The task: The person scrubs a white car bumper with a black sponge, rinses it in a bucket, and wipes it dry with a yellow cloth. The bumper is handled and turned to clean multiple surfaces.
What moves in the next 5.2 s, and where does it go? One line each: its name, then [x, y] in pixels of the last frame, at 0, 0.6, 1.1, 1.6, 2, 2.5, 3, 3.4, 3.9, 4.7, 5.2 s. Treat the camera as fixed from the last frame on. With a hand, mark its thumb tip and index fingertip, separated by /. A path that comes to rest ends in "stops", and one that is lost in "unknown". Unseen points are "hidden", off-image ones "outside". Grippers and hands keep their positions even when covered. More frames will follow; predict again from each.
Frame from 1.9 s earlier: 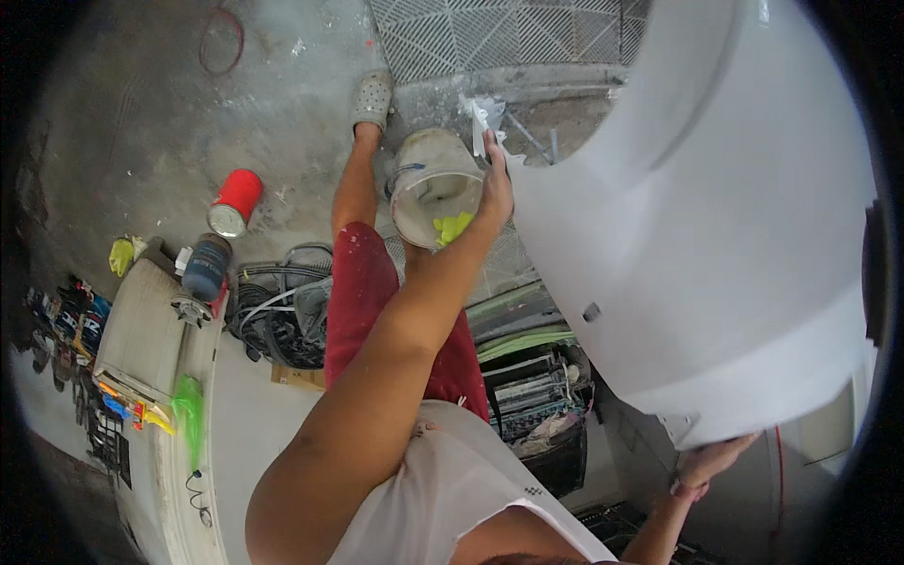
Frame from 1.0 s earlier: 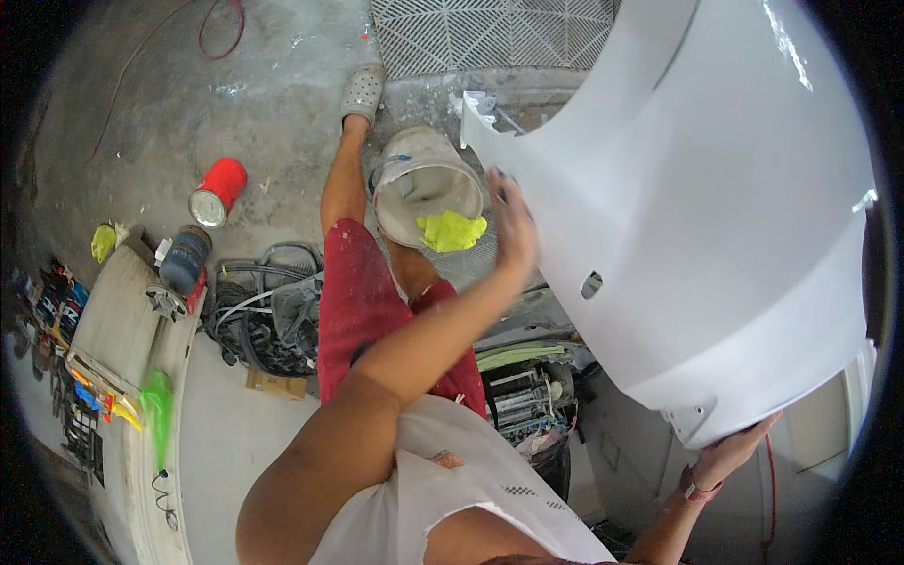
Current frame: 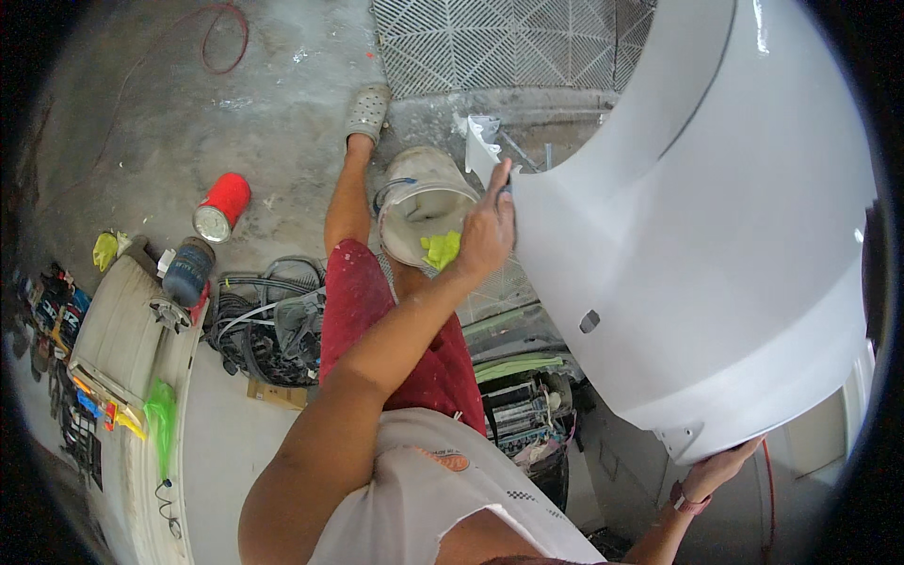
small black sanding pad: [506, 186] [493, 174] outside outside hidden hidden hidden hidden hidden hidden [552, 162]
left hand: [509, 196]/[504, 159] [495, 159]/[494, 148] outside/[647, 2] [757, 22]/outside unknown
right hand: [757, 430]/[762, 419] [753, 434]/[759, 423] [743, 407]/[728, 386] [738, 402]/[705, 399] [734, 400]/[702, 397] [731, 400]/[700, 399] [733, 401]/[700, 400] [732, 402]/[698, 403] [732, 399]/[700, 398] [739, 400]/[706, 396] [757, 395]/[725, 376]

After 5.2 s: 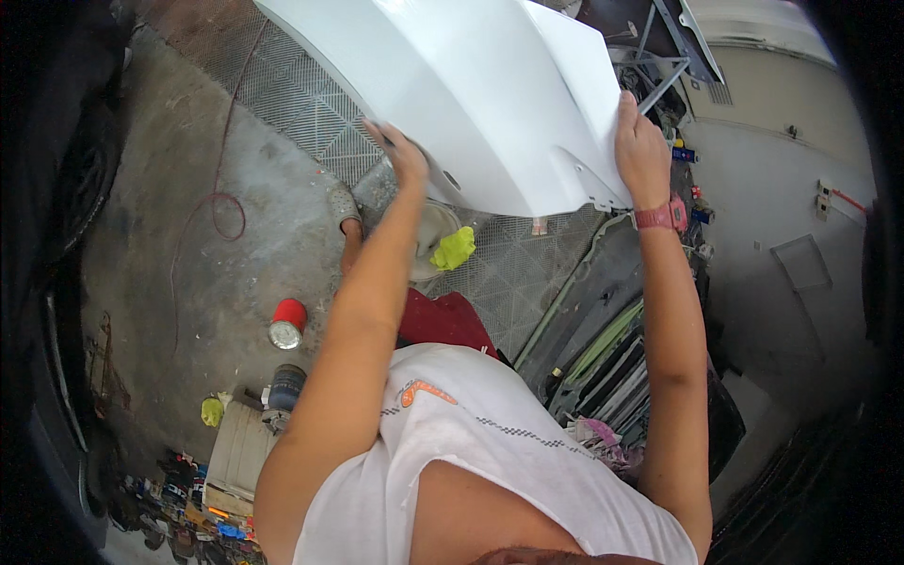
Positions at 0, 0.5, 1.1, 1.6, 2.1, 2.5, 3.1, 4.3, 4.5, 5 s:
small black sanding pad: [384, 138] [437, 97] [375, 84] [412, 168] [429, 167] [384, 148] [395, 182] [530, 128] [511, 177] [382, 266]
left hand: [383, 122]/[364, 119] [466, 96]/[407, 78] [388, 81]/[357, 86] [409, 160]/[429, 153] [405, 154]/[408, 151] [383, 144]/[404, 139] [392, 167]/[417, 161] [551, 158]/[534, 103] [510, 201]/[534, 166] [386, 264]/[383, 242]
right hand: [627, 96]/[622, 126] [625, 80]/[624, 99] [625, 77]/[625, 94] [621, 82]/[615, 108] [618, 91]/[607, 116] [628, 95]/[629, 121] [682, 130]/[689, 126] [608, 276]/[598, 268] [522, 355]/[515, 356] [517, 336]/[511, 336]

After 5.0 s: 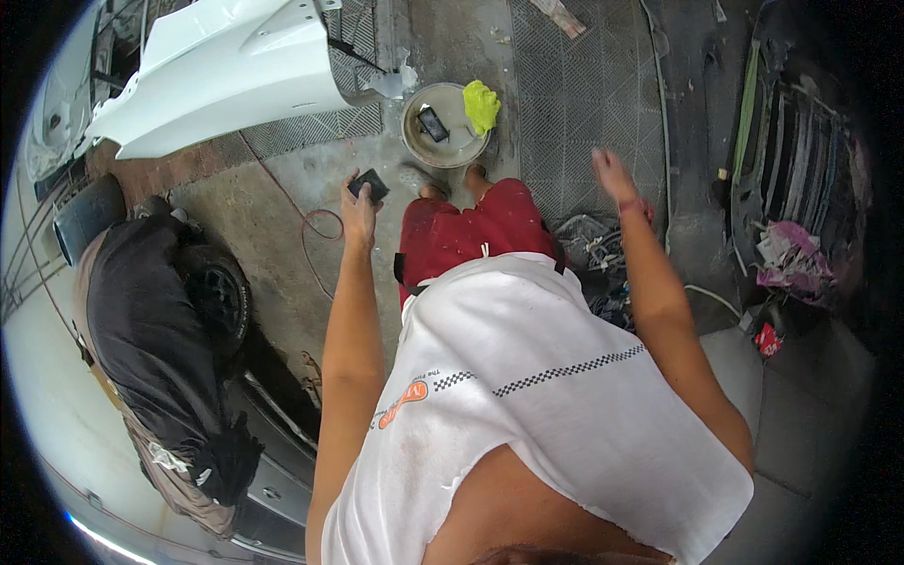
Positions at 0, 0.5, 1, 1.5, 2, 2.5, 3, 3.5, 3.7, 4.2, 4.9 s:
small black sanding pad: [369, 186] [416, 165] hidden hidden hidden hidden hidden hidden hidden hidden hidden
bunch of dark sandpaper scraps: hidden hidden hidden [441, 153] [444, 131] [445, 132] [447, 134] [445, 138] [445, 143] [447, 143] [437, 140]
left hand: [366, 184]/[357, 170] [422, 169]/[418, 156] [435, 132]/[443, 113] [432, 141]/[436, 132] [427, 138]/[432, 116] [429, 138]/[432, 118] [432, 137]/[435, 121] [432, 142]/[440, 122] [433, 143]/[441, 125] [428, 139]/[430, 129] [431, 136]/[433, 126]
right hand: [592, 153]/[595, 157] [475, 155]/[478, 155] [451, 138]/[458, 126] [447, 134]/[451, 131] [440, 136]/[444, 129] [442, 138]/[445, 130] [446, 143]/[447, 129] [449, 126]/[443, 127] [451, 125]/[444, 130] [466, 130]/[454, 135] [447, 130]/[448, 128]

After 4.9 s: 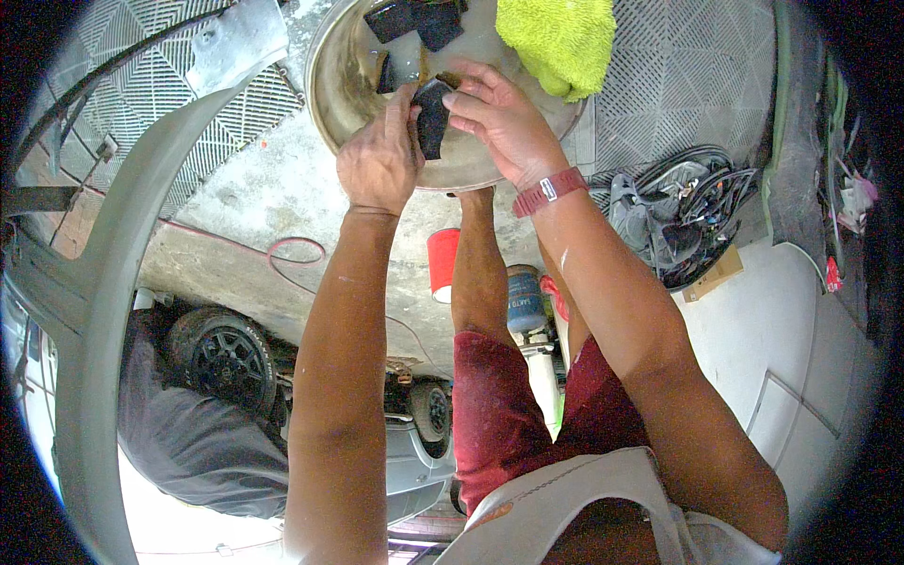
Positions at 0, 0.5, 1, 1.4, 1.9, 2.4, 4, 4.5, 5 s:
bunch of dark sandpaper scraps: [434, 116] [439, 96] hidden hidden hidden hidden hidden hidden hidden
dark grey sandpaper sheet: hidden hidden hidden [438, 81] [521, 317] outside hidden hidden hidden
left hand: [414, 111]/[410, 82] [420, 111]/[408, 76] [424, 118]/[418, 89] [421, 88]/[394, 72] [428, 318]/[461, 265] outside unknown
right hand: [454, 83]/[452, 71] [442, 73]/[438, 70] [449, 33]/[450, 33] [432, 67]/[440, 58] [614, 303]/[599, 261] unknown

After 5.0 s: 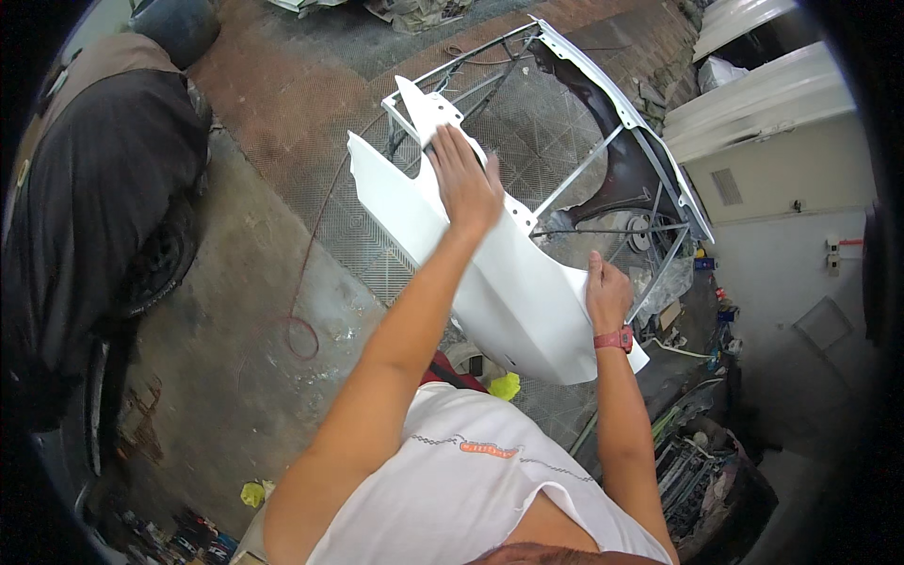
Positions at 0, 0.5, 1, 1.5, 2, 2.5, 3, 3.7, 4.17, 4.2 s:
dark grey sandpaper sheet: [449, 150] [431, 116] [461, 172] [440, 132] [452, 145] [510, 222] [486, 191] [466, 175] [461, 178] [482, 210]
left hand: [487, 147]/[443, 120] [460, 109]/[423, 87] [480, 205]/[484, 182] [448, 149]/[451, 140] [452, 161]/[461, 153] [512, 246]/[514, 238] [490, 210]/[497, 199] [483, 192]/[475, 152] [498, 209]/[474, 170] [515, 246]/[498, 204]

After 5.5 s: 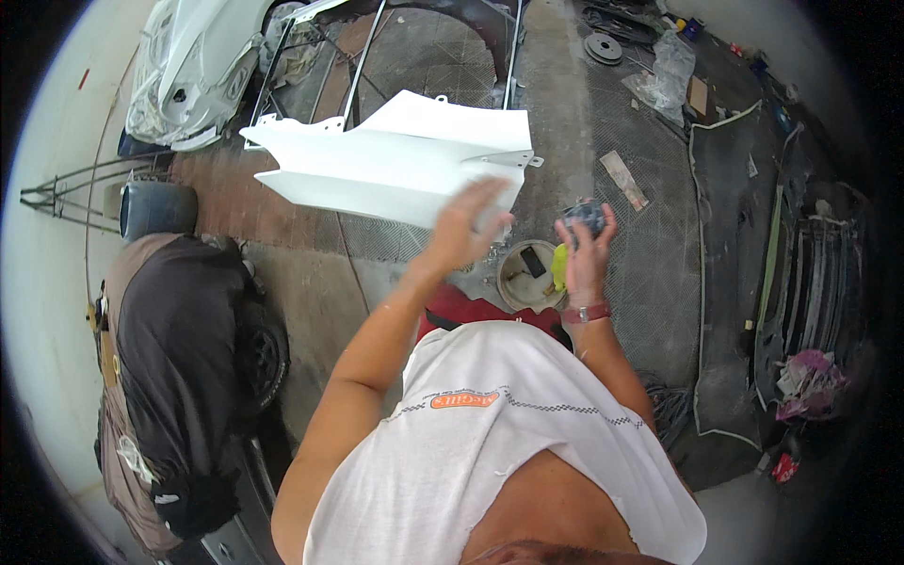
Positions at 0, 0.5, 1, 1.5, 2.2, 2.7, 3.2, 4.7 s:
dark grey sandpaper sheet: [583, 222] [494, 120] [465, 104] [439, 118] [523, 138] [458, 120] [411, 105] [537, 118]
left hand: [500, 213]/[502, 185] [339, 150]/[334, 124] [340, 151]/[338, 130] stops
right hand: [580, 211]/[598, 195] [454, 131]/[479, 107] [423, 119]/[447, 92] [417, 126]/[448, 103] [473, 136]/[514, 130] [439, 135]/[468, 111] [396, 127]/[415, 94] [506, 125]/[515, 120]

